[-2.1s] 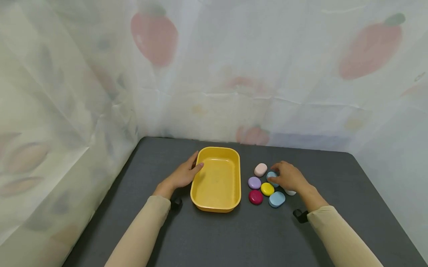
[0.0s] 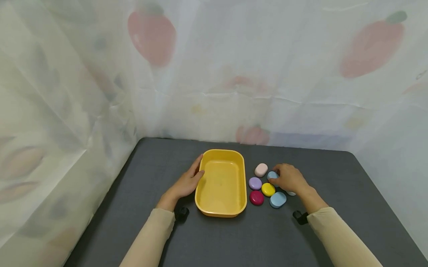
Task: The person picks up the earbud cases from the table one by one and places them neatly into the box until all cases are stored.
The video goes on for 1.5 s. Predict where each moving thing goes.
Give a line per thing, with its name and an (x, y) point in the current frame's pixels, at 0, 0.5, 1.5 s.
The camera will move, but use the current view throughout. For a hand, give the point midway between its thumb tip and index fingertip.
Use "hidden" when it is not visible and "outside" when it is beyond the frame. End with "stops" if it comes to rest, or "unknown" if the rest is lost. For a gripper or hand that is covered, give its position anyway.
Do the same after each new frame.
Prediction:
light blue oblong earbud case: (273, 177) (274, 174) (274, 167)
right hand: (267, 177) (268, 175) (267, 168)

